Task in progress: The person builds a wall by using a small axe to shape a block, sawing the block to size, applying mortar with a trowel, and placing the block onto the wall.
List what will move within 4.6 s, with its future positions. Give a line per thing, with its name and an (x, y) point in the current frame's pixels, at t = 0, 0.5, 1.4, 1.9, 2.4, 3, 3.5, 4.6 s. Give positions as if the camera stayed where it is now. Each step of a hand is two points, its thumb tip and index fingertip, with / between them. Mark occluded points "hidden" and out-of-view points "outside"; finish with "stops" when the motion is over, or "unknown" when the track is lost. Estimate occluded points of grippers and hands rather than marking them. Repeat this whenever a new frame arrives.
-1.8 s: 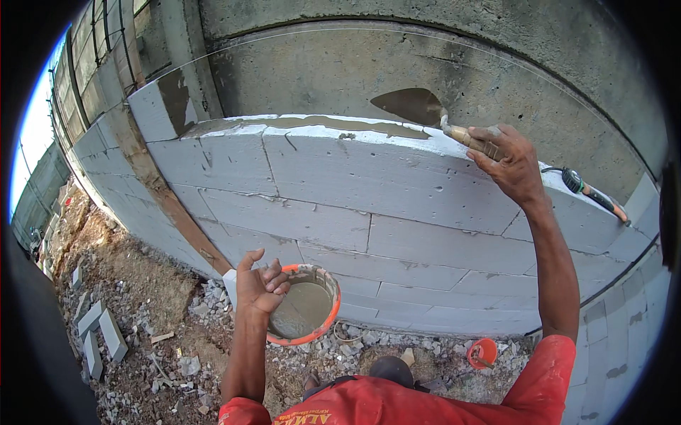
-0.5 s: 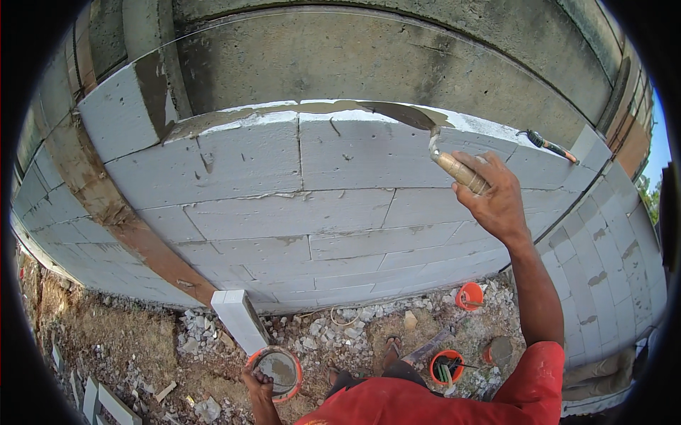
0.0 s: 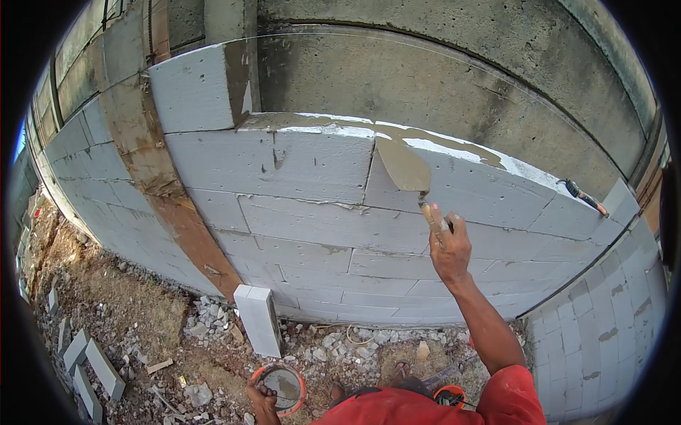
wooden-handled trowel: (418, 187) (388, 128) (444, 141) (532, 179) (547, 224) (495, 196) (527, 196) (522, 202)
orange mortar bucket with wire handle: (279, 390) (277, 400) (302, 392) (313, 373) (313, 358) (290, 365) (301, 373) (292, 377)
left hand: (253, 376)/(258, 381) (251, 388)/(258, 393) (272, 380)/(279, 386) (276, 362)/(284, 364) (278, 338)/(285, 344) (257, 343)/(270, 345) (269, 352)/(277, 358) (266, 358)/(276, 362)
right hand: (435, 228)/(435, 204) (427, 116)/(419, 118) (479, 127)/(469, 122) (559, 177)/(551, 171) (572, 227)/(564, 224) (505, 231)/(514, 218) (540, 215)/(538, 209) (529, 220)/(524, 226)

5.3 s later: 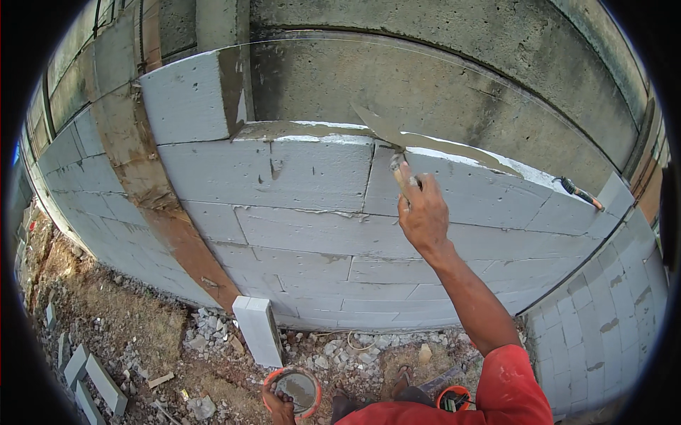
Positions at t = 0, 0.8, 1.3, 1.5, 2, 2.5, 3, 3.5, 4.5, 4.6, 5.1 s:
wooden-handled trowel: (394, 147) (302, 362) (304, 329) (308, 278) (389, 125) (372, 122) (319, 110) (302, 123) (288, 196) (291, 141) (285, 110)
orange mortar bucket with wire handle: (293, 392) (282, 382) (276, 357) (268, 321) (273, 281) (294, 361) (290, 386) (289, 386) (232, 266) (220, 221) (250, 307)
left hand: (267, 380)/(276, 378) (228, 368)/(264, 363) (191, 293)/(246, 304) (155, 200)/(210, 229) (160, 179)/(226, 200) (242, 328)/(265, 335) (248, 367)/(265, 368) (244, 368)/(267, 367) (132, 95)/(180, 117) (133, 40)/(185, 64) (168, 238)/(206, 255)
right hand: (407, 194)/(406, 165) (324, 365)/(323, 357) (326, 327)/(330, 324) (342, 269)/(344, 278) (417, 137)/(418, 124) (400, 138)/(401, 125) (345, 120)/(348, 109) (326, 124)/(346, 142) (321, 169)/(328, 178) (329, 116)/(339, 129) (308, 108)/(312, 101)

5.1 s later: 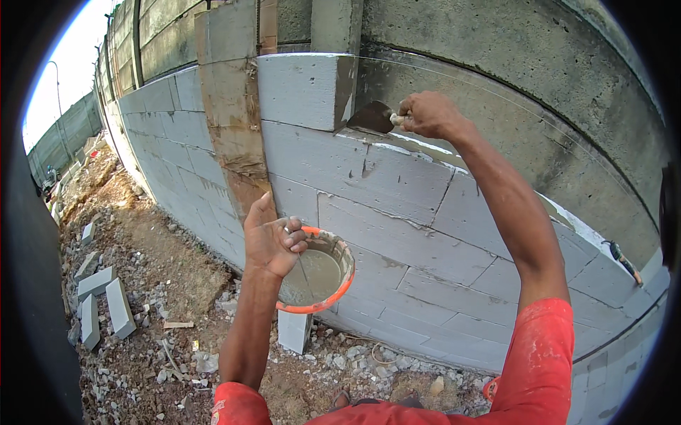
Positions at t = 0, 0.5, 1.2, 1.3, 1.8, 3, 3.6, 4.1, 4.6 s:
wooden-handled trowel: (385, 119) (388, 118) (357, 91) (339, 98) (364, 106) (368, 387) (425, 398) (428, 416) (419, 409)
orange mortar bucket with wire handle: (312, 271) (311, 359) (315, 356) (309, 356) (295, 369) (366, 374) (422, 390) (428, 410) (425, 397)
left hand: (261, 192)/(290, 217) (283, 324)/(297, 334) (277, 328)/(294, 335) (271, 330)/(289, 337) (257, 343)/(273, 350) (349, 363)/(352, 372) (418, 385)/(415, 389) (409, 390)/(408, 388) (332, 385)/(318, 375)
right hand: (404, 122)/(408, 117) (410, 127)/(410, 119) (362, 96)/(345, 108) (341, 107)/(326, 118) (331, 107)/(334, 112) (358, 394)/(355, 401) (417, 410)/(419, 412) (422, 407)/(413, 413) (395, 424)/outside

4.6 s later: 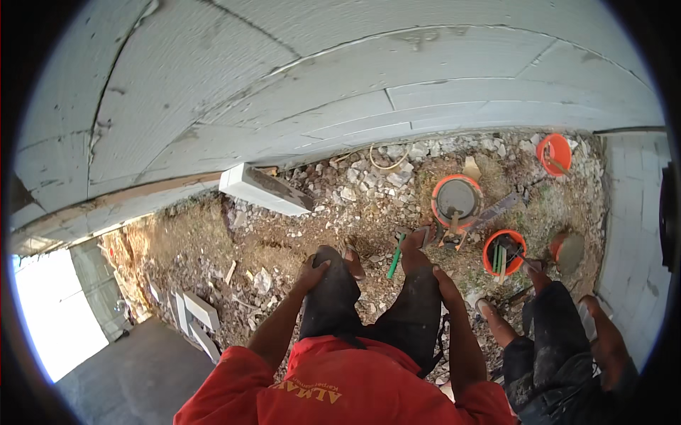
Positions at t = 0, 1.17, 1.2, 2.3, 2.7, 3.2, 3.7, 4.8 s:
white aerated concrete block: (264, 189) (263, 187) (266, 188) (144, 303) (149, 323) (165, 310) hidden hidden
left hand: (320, 261)/(306, 253) (297, 321)/(305, 320) (299, 321)/(307, 320) (229, 272)/(242, 252) (207, 310)/(203, 278) (212, 335)/(192, 292) unknown
right hand: (424, 263)/(426, 263) (238, 190)/(229, 168) (240, 191)/(230, 170) (127, 342)/(90, 302) (137, 370)/(103, 334) (123, 406)/(90, 369) unknown

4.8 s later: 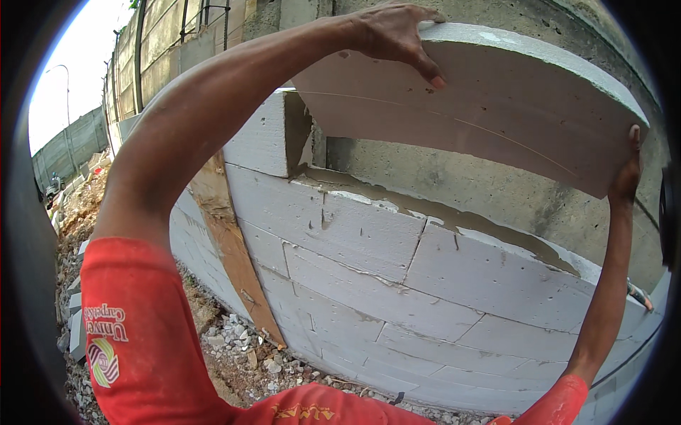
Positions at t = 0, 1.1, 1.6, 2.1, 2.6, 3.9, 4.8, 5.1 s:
white aerated concrete block: (468, 106) (447, 178) (445, 171) (420, 157) (415, 152) (432, 166) (420, 164) (423, 166)
left hand: (436, 78)/(437, 27) (429, 143)/(431, 96) (319, 125)/(309, 92) (314, 209)/(305, 181) (298, 191)/(285, 166) (304, 97)/(302, 74) (340, 216)/(338, 188) (345, 220)/(340, 190)
right hand: (634, 127)/(620, 115) (608, 196)/(603, 184) (599, 209)/(590, 201) (595, 196)/(588, 190) (595, 194)/(582, 187) (593, 190)/(581, 184) (596, 193)/(578, 184) (595, 195)/(580, 190)

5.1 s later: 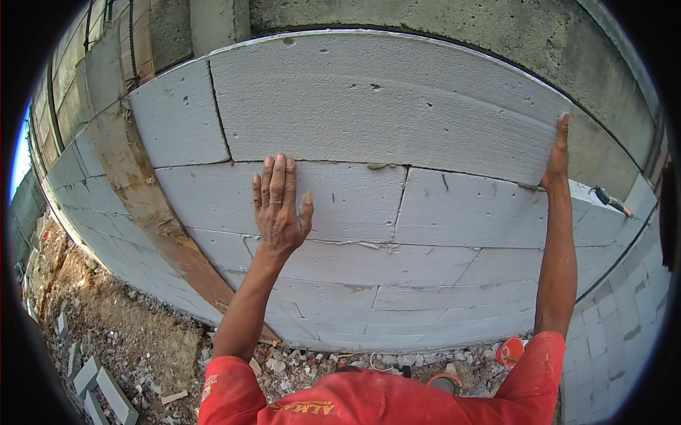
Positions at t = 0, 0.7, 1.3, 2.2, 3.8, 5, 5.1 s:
white aerated concrete block: (388, 104) (404, 106) (438, 110) (506, 136) stops
black and green tape measure: (601, 195) (601, 195) (601, 195) (601, 195) hidden (463, 388) (449, 393)
small axe with orange and black handle: (618, 205) (618, 205) (618, 205) (618, 205) hidden (628, 229) (617, 250)
left hand: (303, 192)/(289, 159) (417, 198)/(435, 160) (484, 218)/(493, 184) (468, 242)/(469, 211) (401, 355)/(396, 355) (428, 376)/(432, 374) (421, 379)/(425, 377)
right hand: (563, 113)/(540, 110) (523, 251)/(524, 248) (551, 140)/(533, 132) (607, 161)/(595, 131) unknown

